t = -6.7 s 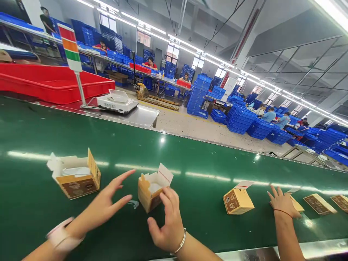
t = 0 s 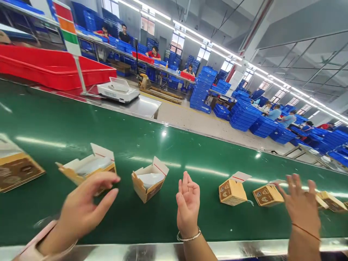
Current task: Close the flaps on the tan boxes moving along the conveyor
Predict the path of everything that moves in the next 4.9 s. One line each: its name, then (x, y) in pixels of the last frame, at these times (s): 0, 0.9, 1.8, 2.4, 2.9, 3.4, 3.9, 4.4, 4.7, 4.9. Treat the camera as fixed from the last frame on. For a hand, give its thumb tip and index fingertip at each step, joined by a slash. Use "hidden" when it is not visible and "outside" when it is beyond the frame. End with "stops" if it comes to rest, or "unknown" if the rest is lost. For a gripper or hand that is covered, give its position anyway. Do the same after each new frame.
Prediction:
tan cardboard box: (148, 183) (175, 189) (192, 196) (199, 201) (209, 198) (247, 206) stops
tan cardboard box: (88, 169) (88, 169) (88, 169) (88, 169) (88, 169) (88, 169) (188, 188) (202, 190) (202, 192) (206, 192)
right hand: (181, 193)/(184, 186) (179, 199)/(183, 182) (183, 211)/(182, 201) (193, 207)/(193, 193) (209, 192)/(215, 187) (226, 204)/(235, 200) (181, 195)/(186, 179) (201, 185)/(202, 184) (203, 187)/(208, 182) (206, 186)/(209, 181)

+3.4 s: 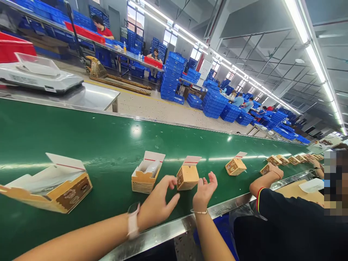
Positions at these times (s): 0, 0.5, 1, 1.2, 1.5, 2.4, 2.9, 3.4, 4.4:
tan cardboard box: (147, 176) (160, 175) (172, 173) (174, 175) (178, 174) (197, 172) stops
tan cardboard box: (57, 188) (57, 188) (57, 188) (57, 188) (57, 188) (57, 188) (163, 178) (172, 176) (213, 171)
left hand: (175, 193)/(175, 183) (150, 180)/(154, 166) (165, 171)/(166, 166) (171, 170)/(166, 158) (179, 169)/(172, 162) (125, 187)/(125, 182) (152, 179)/(160, 170) (168, 169)/(165, 161) (119, 200)/(112, 182)
right hand: (199, 180)/(207, 175) (155, 184)/(159, 168) (176, 170)/(177, 169) (178, 172)/(183, 166) (182, 170)/(184, 165) (195, 166)/(198, 160) (155, 187)/(155, 174) (171, 175)/(169, 173) (161, 200)/(160, 188)

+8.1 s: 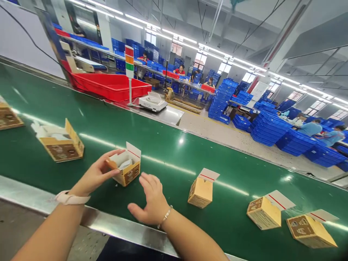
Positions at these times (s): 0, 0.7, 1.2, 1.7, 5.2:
tan cardboard box: (125, 167) (145, 173) (157, 178) (300, 218) (300, 218)
tan cardboard box: (61, 144) (61, 144) (61, 144) (98, 158) (245, 198)
left hand: (120, 167)/(119, 152) (144, 165)/(140, 157) (158, 169)/(161, 163) (107, 158)/(94, 143) unknown

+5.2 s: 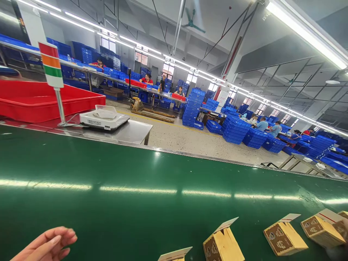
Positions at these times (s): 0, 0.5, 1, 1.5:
tan cardboard box: hidden hidden (23, 217) outside

